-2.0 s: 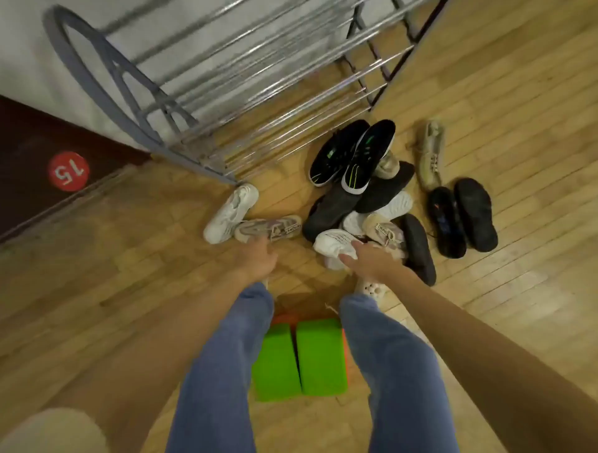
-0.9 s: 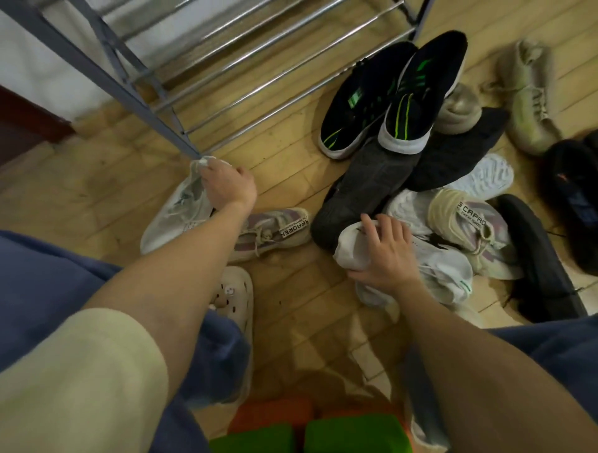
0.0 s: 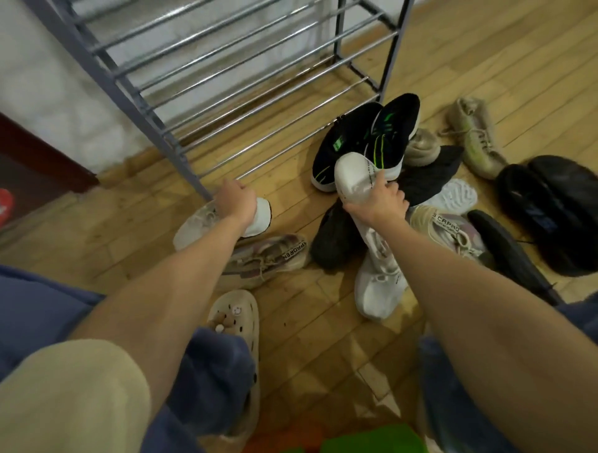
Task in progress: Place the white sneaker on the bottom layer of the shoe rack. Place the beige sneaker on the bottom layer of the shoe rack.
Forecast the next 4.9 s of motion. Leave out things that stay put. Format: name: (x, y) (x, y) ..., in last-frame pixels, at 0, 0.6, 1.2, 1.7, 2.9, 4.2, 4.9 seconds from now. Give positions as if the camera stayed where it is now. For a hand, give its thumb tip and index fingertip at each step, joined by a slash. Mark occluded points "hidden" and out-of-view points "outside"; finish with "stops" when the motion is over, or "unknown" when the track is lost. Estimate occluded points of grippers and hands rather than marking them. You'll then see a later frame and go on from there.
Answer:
white sneaker with green marks: (213, 222) (292, 228) (290, 225) (239, 176) (210, 159) stops
white sneaker with green marks: (369, 210) (373, 213) (364, 211) (309, 159) (254, 133) stops
beige sneaker with lettered strap: (262, 260) (262, 260) (262, 260) (262, 260) (262, 260) (285, 185) (325, 182)
left hand: (241, 189)/(239, 187) (315, 243)/(295, 232) (296, 242)/(291, 245) (240, 201)/(238, 199) (204, 198)/(209, 207) (279, 182)/(279, 183) (312, 173)/(309, 175)
right hand: (343, 203)/(383, 169) (369, 268)/(405, 214) (352, 239)/(380, 232) (303, 182)/(326, 194) (269, 203)/(284, 182) (318, 184)/(337, 212) (437, 224)/(419, 238)

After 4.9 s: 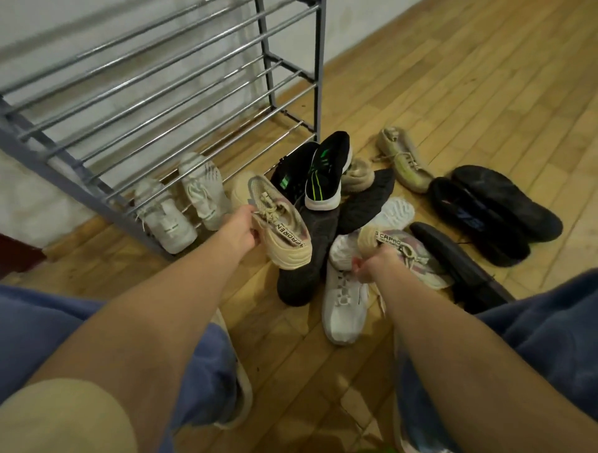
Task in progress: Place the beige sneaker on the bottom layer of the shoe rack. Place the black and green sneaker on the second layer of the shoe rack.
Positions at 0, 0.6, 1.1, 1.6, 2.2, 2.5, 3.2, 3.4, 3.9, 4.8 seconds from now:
beige sneaker with lettered strap: (273, 219) (248, 219) (238, 204) (249, 165) (234, 155) (246, 165) stops
beige sneaker with lettered strap: (404, 255) (394, 222) (300, 163) (268, 130) (263, 119) stops
black and green sneaker: (328, 170) (328, 170) (328, 170) (328, 170) (328, 170) (328, 170) (327, 175) (321, 172) (290, 131) (247, 122)
left hand: (258, 213)/(257, 215) (236, 198)/(254, 210) (235, 205)/(245, 204) (247, 168)/(254, 169) (248, 167)/(232, 168) (264, 157)/(262, 156) (287, 176)/(291, 179) (298, 171)/(295, 186) (272, 152)/(273, 165) (231, 147)/(237, 153)
right hand: (380, 241)/(369, 256) (316, 203)/(322, 209) (313, 160)/(320, 165) (284, 133)/(296, 139) (290, 141)/(290, 143) (318, 139)/(319, 140) (332, 169)/(338, 172) (330, 171)/(332, 174) (311, 142)/(305, 142) (316, 165)/(327, 166)

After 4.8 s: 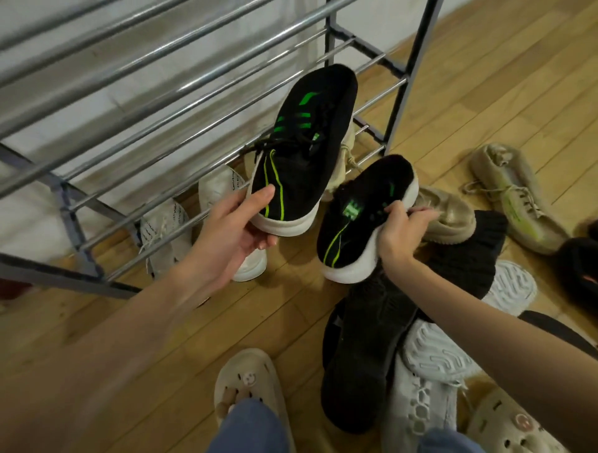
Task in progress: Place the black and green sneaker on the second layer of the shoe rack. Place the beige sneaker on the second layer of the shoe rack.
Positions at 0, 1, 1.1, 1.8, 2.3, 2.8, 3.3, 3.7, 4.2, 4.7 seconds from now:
black and green sneaker: (304, 149) (265, 102) stops
black and green sneaker: (367, 218) (340, 86) stops
tan sneaker with yellow patch: (444, 215) (444, 215) (444, 215) (403, 209) (428, 201) (436, 205) (451, 199) (430, 203) (423, 197) (420, 213)
tan sneaker with yellow patch: (517, 196) (517, 196) (517, 196) (517, 196) (517, 196) (517, 196) (511, 188) (509, 188) (515, 163) (529, 152)
left hand: (275, 192)/(283, 201) (257, 135)/(266, 139) (254, 149)/(262, 151) (363, 227)/(368, 221) (403, 208)/(392, 234) (443, 205)/(428, 214) (437, 221)/(427, 211) (422, 222)/(411, 215) (414, 228)/(403, 211) (407, 297)/(375, 234)
right hand: (394, 208)/(412, 212) (367, 96)/(362, 86) (369, 104)/(366, 91) (445, 198)/(456, 204) (467, 194)/(449, 198) (461, 217)/(454, 249) (517, 212)/(548, 205) (515, 233)/(548, 210) (511, 184)/(543, 184) (539, 195)/(555, 174)

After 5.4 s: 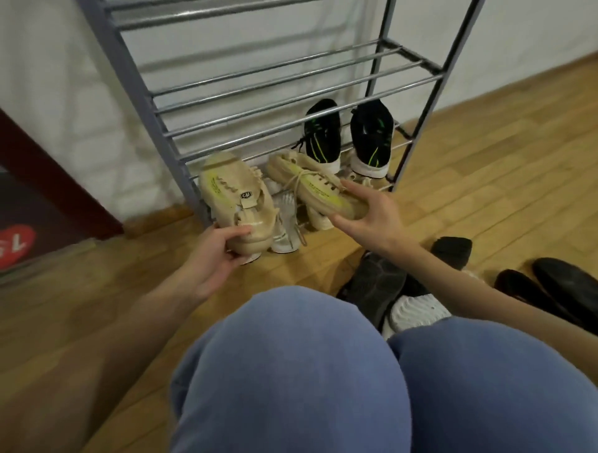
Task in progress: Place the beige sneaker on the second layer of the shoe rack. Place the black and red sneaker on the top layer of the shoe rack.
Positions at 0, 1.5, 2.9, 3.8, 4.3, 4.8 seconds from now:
tan sneaker with yellow patch: (316, 185) (287, 176) stops
black and red sneaker: (374, 288) (372, 299) (342, 267) (414, 258) (472, 267) (467, 252)
black sneaker with blue markings: (525, 291) (525, 291) (525, 291) (525, 291) (589, 317) (590, 308)
black and white mesh sneaker: (444, 257) (440, 263) (439, 266) (441, 283) stops
left hand: (253, 230)/(251, 219) (381, 311)/(345, 278) (334, 285)/(334, 277) (389, 274)/(402, 268) (443, 278)/(453, 279) (434, 266)/(447, 265)
right hand: (328, 213)/(339, 179) (420, 281)/(429, 265) (417, 272)/(457, 279) (505, 304)/(518, 287) (557, 355)/(593, 329) (526, 309)/(563, 322)

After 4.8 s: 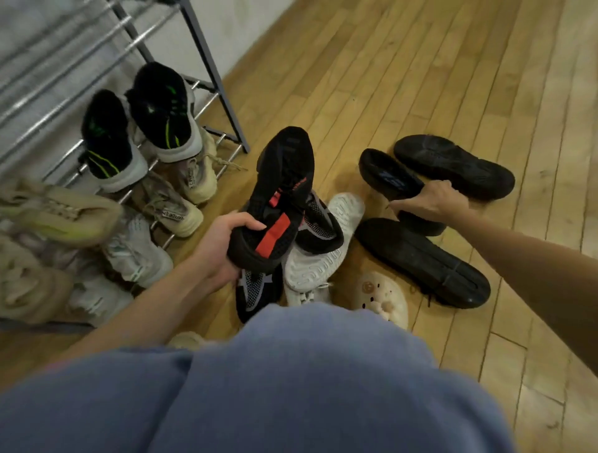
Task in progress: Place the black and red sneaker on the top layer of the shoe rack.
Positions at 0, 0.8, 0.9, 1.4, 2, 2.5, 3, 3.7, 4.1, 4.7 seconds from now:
black and red sneaker: (274, 199) (42, 100) (37, 84) (46, 49) (55, 70) (156, 130) (266, 149) (332, 171) (330, 173) (279, 143)
black and red sneaker: (454, 166) (454, 166) (454, 166) (454, 166) (454, 166) (454, 166) (454, 166) (439, 163) (456, 168) (388, 125)
black sneaker with blue markings: (400, 190) (131, 55) (118, 34) (107, 7) (114, 7) (279, 96) (347, 188) (394, 186) stops
left hand: (261, 228)/(280, 216) outside/(15, 94) outside/(15, 77) (19, 51)/(31, 46) (18, 84)/(28, 81) (96, 149)/(112, 134) (233, 150)/(244, 142) (312, 167)/(320, 155) (312, 169)/(320, 157) (252, 143)/(263, 135)
right hand: (387, 204)/(424, 195) (127, 101)/(165, 94) (104, 76)/(154, 45) (89, 20)/outside (119, 47)/(126, 32) (304, 155)/(304, 125) (366, 198)/(369, 177) (455, 186)/(481, 162) (473, 169)/(453, 189) (391, 140)/(397, 144)

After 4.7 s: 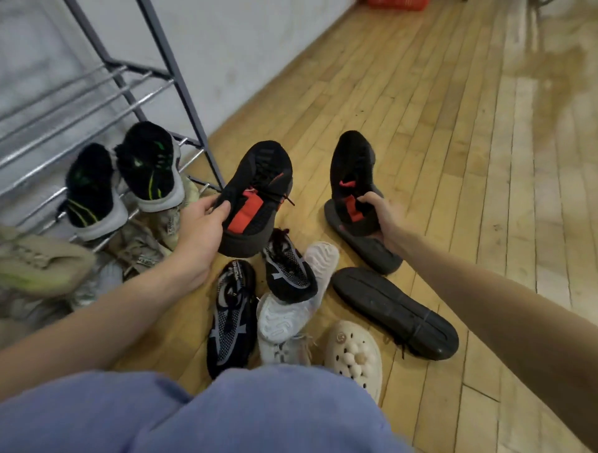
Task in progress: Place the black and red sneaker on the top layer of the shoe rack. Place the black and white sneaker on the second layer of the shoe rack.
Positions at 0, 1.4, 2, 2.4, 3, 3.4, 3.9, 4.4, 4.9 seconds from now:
black and red sneaker: (255, 197) (58, 112) (59, 121) stops
black and red sneaker: (355, 183) (131, 86) (137, 84) stops
black and white mesh sneaker: (289, 266) (289, 266) (289, 266) (277, 261) (247, 268) (255, 253) (160, 135) outside outside
black and white mesh sneaker: (232, 318) (232, 318) (232, 318) (232, 318) (233, 317) (208, 297) outside outside outside
left hand: (227, 200)/(238, 193) (17, 109)/(49, 122) (175, 266)/(179, 245) (205, 286)/(208, 274) (230, 347)/(215, 337) (174, 295)/(164, 291) outside outside outside
right hand: (356, 197)/(363, 199) (150, 59)/(151, 88) (286, 239)/(298, 229) (295, 262)/(302, 276) (272, 264)/(270, 270) (280, 249)/(280, 250) (219, 137)/(222, 121) outside outside

